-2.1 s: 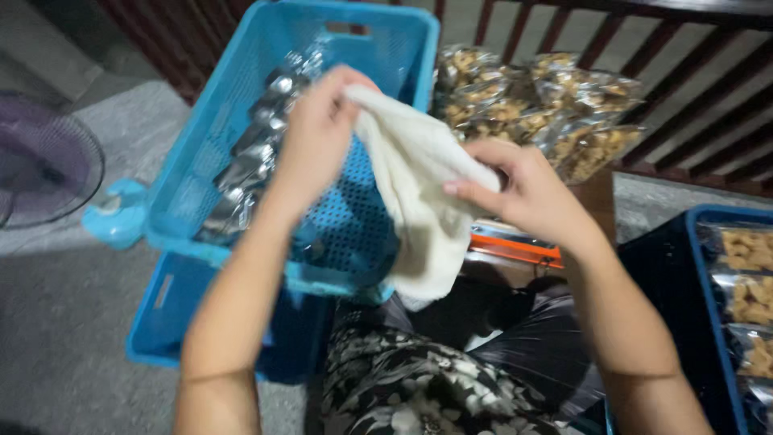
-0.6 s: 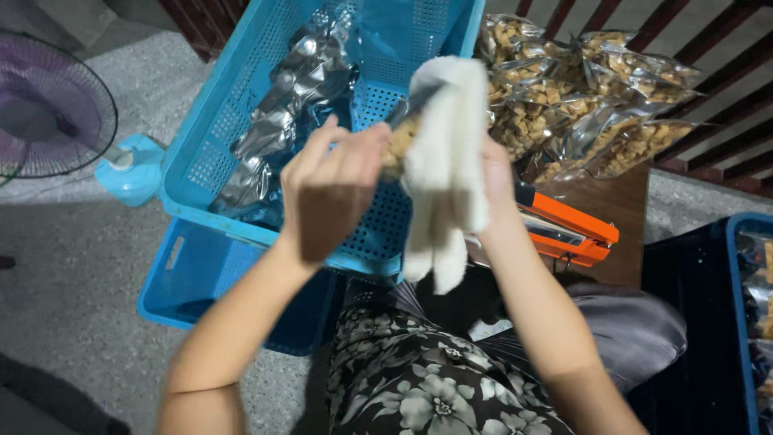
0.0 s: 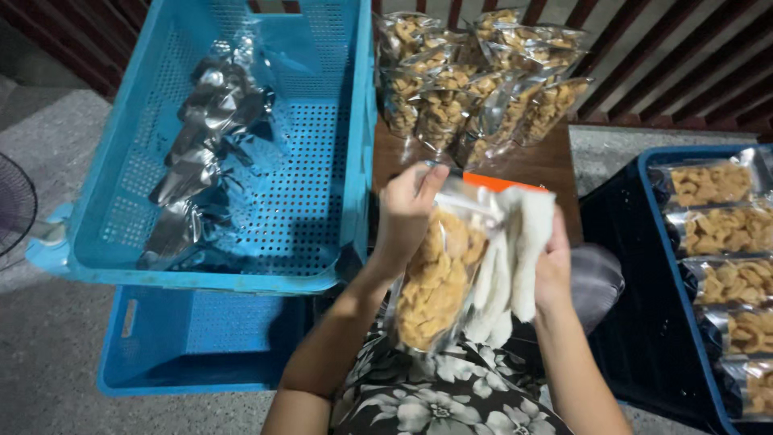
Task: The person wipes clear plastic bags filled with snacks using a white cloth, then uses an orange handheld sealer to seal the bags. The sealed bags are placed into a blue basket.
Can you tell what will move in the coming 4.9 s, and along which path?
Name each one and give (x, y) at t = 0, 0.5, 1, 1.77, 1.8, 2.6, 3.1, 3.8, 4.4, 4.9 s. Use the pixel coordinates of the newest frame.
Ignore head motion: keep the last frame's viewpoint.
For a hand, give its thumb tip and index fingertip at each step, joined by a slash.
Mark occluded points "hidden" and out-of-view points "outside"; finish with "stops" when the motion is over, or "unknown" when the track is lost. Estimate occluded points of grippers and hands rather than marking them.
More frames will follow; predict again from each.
white cloth: (513, 260) (510, 272) (469, 245) (460, 261) (460, 261) (487, 257) (516, 237) (528, 219) (474, 233) (535, 235)
clear foil-backed snack bag: (440, 268) (439, 282) (424, 301) (429, 314) (429, 314) (439, 291) (449, 288) (449, 272) (437, 288) (470, 257)
left hand: (443, 168)/(439, 186) (465, 208)/(456, 207) (459, 212)/(450, 201) (454, 207)/(462, 218) (454, 207)/(463, 218) (455, 199)/(463, 214) (461, 214)/(478, 208) (447, 195)/(448, 199) (455, 203)/(460, 199) (455, 171)/(464, 169)
right hand: (519, 231)/(524, 205) (518, 240)/(513, 225) (457, 260)/(472, 228) (472, 241)/(462, 220) (474, 242)/(466, 222) (494, 249)/(506, 234) (514, 224)/(504, 197) (532, 227)/(528, 225) (470, 212)/(477, 205) (542, 220)/(530, 217)

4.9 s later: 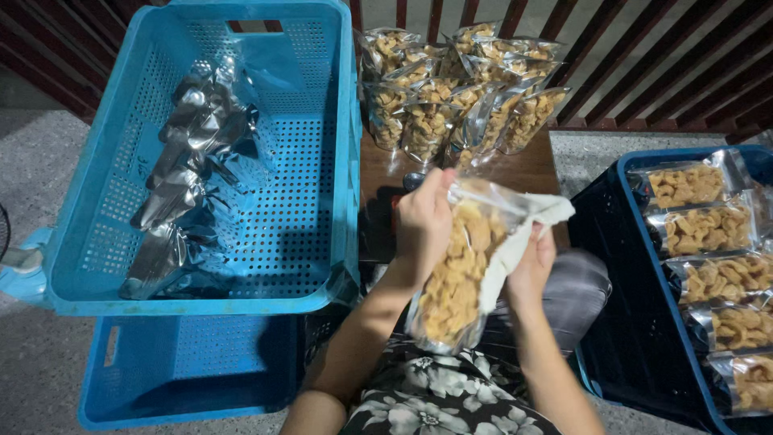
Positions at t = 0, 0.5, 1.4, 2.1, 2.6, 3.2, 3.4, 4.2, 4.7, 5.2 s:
white cloth: (522, 239) (499, 235) (469, 225) (464, 245) (494, 255) (456, 238) (443, 255) (449, 203) (434, 191) (421, 261)
clear foil-backed snack bag: (461, 266) (466, 223) (423, 175) (400, 163) (434, 185) (420, 175) (412, 145) (399, 156) (386, 143) (386, 143)
left hand: (440, 184)/(448, 180) (474, 213)/(455, 187) (393, 201)/(449, 188) (357, 183)/(397, 170) (391, 166)/(446, 157) (415, 170)/(407, 145) (393, 120)/(380, 93) (388, 148)/(372, 142) (422, 153)/(424, 155) (388, 195)/(382, 194)
right hand: (527, 225)/(516, 222) (463, 255)/(486, 217) (434, 246)/(461, 211) (449, 262)/(485, 210) (448, 297)/(450, 267) (427, 248)/(457, 210) (438, 255)/(457, 229) (415, 144)/(416, 135) (439, 126)/(435, 121) (425, 235)/(419, 240)

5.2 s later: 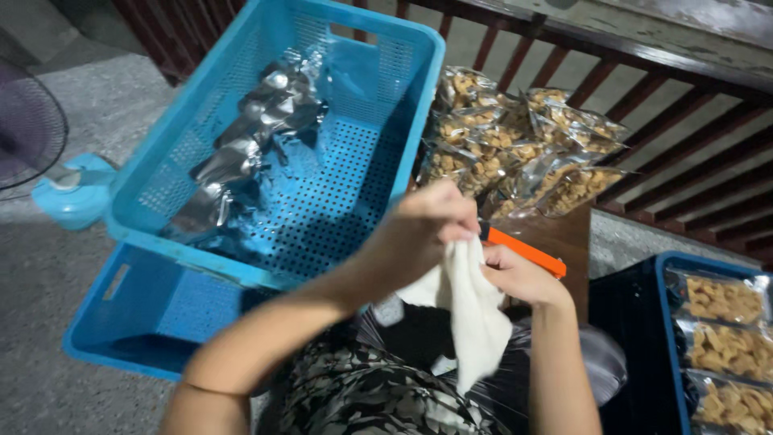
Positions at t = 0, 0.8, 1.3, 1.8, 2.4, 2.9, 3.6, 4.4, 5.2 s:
white cloth: (469, 302) (476, 219) (505, 236) (597, 272) (525, 339) (495, 340) (498, 352) (545, 334) (497, 346)
clear foil-backed snack bag: (287, 115) (301, 132) (392, 110) (561, 272) (456, 331) (438, 349) (439, 363) (468, 338) (462, 329)
left hand: (474, 231)/(468, 229) (311, 125)/(291, 119) (417, 81)/(400, 107) (591, 290)/(583, 268) (491, 269)/(484, 264) (492, 283)/(481, 269) (496, 282)/(504, 275) (490, 280)/(497, 277) (489, 269)/(495, 266)
right hand: (470, 276)/(461, 278) (527, 177)/(478, 164) (537, 217)/(510, 192) (578, 274)/(589, 255) (593, 335)/(558, 301) (494, 336)/(505, 302) (505, 319)/(502, 294) (547, 316)/(555, 292) (530, 321)/(537, 304)

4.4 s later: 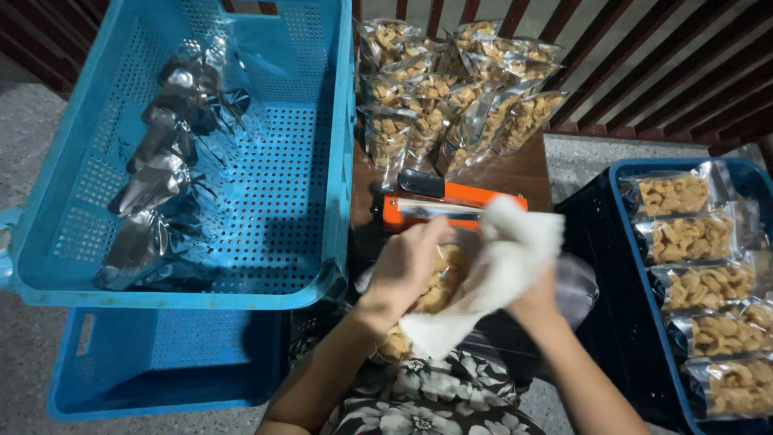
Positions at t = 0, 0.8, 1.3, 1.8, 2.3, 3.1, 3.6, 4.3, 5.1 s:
white cloth: (498, 272) (456, 296) (468, 264) (465, 299) (472, 263) (482, 247) (477, 255) (494, 277) (467, 272)
clear foil-backed snack bag: (425, 296) (414, 291) (418, 279) (449, 234) (459, 195) (449, 197) (429, 199) (448, 183) (475, 197)
left hand: (434, 236)/(441, 230) (427, 226)/(433, 221) (432, 194)/(442, 194) (435, 150)/(430, 136) (473, 208)/(471, 182) (441, 238)/(449, 239) (421, 215)/(439, 206) (393, 173)/(403, 162) (463, 228)/(461, 170)
right hand: (495, 254)/(499, 229) (480, 264)/(483, 246) (497, 241)/(499, 238) (444, 270)/(433, 262) (452, 242)/(442, 229) (500, 200)/(488, 184) (461, 236)/(487, 191) (499, 278)/(525, 252) (497, 192)/(528, 159)

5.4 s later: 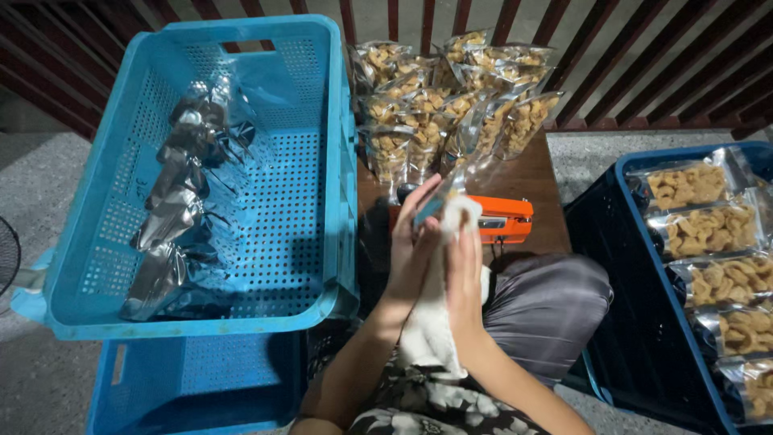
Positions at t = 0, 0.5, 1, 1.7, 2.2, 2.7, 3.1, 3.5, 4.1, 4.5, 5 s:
white cloth: (437, 296) (491, 323) (501, 199) (469, 198) (437, 189) (274, 226) (270, 226) (179, 202) (227, 172) (352, 189) (403, 245)
clear foil-backed snack bag: (441, 203) (518, 218) (465, 111) (424, 154) (382, 158) stops
clear foil-backed snack bag: (157, 282) (157, 282) (157, 282) (157, 282) (157, 282) (157, 282) (182, 259) (195, 249) (153, 193) (273, 269) (348, 319)
left hand: (436, 227)/(440, 181) (523, 256)/(494, 189) (468, 102)/(465, 65) (403, 148)/(417, 132) (430, 183)/(416, 172) (173, 193)/(165, 187) (177, 252)/(167, 251) (177, 223)/(180, 234) (131, 168)/(124, 167) (200, 188)/(199, 178) (310, 249)/(313, 240)
right hand: (440, 260)/(461, 227) (508, 252)/(511, 230) (501, 172)/(525, 138) (443, 156)/(446, 133) (438, 173)/(443, 125) (248, 190)/(217, 174) (169, 160)/(174, 177) (155, 155)/(149, 183) (239, 204)/(218, 167) (336, 168)/(325, 153) (394, 241)/(390, 218)

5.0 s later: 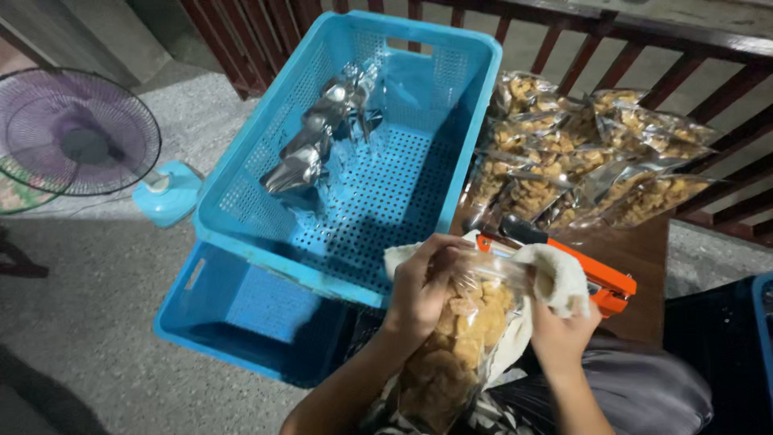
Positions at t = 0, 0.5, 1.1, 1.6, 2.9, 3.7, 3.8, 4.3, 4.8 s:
white cloth: (543, 288) (576, 297) (496, 264) (448, 256) (466, 245) (520, 224) (473, 260) (519, 307) (559, 310)
clear foil-backed snack bag: (459, 332) (437, 326) (397, 312) (385, 329) (413, 333) (427, 313) (418, 327) (444, 323) (495, 357)
left hand: (459, 254)/(465, 247) (434, 239)/(436, 243) (382, 210)/(384, 208) (406, 224)/(395, 220) (426, 224)/(441, 216) (412, 225)/(415, 224) (430, 235)/(431, 228) (462, 229)/(464, 229) (527, 274)/(539, 266)
right hand: (534, 280)/(541, 257) (639, 282)/(613, 252) (509, 262)/(508, 225) (446, 295)/(453, 242) (451, 264)/(451, 204) (505, 228)/(504, 206) (473, 240)/(467, 220) (526, 278)/(523, 261) (553, 298)/(550, 277)

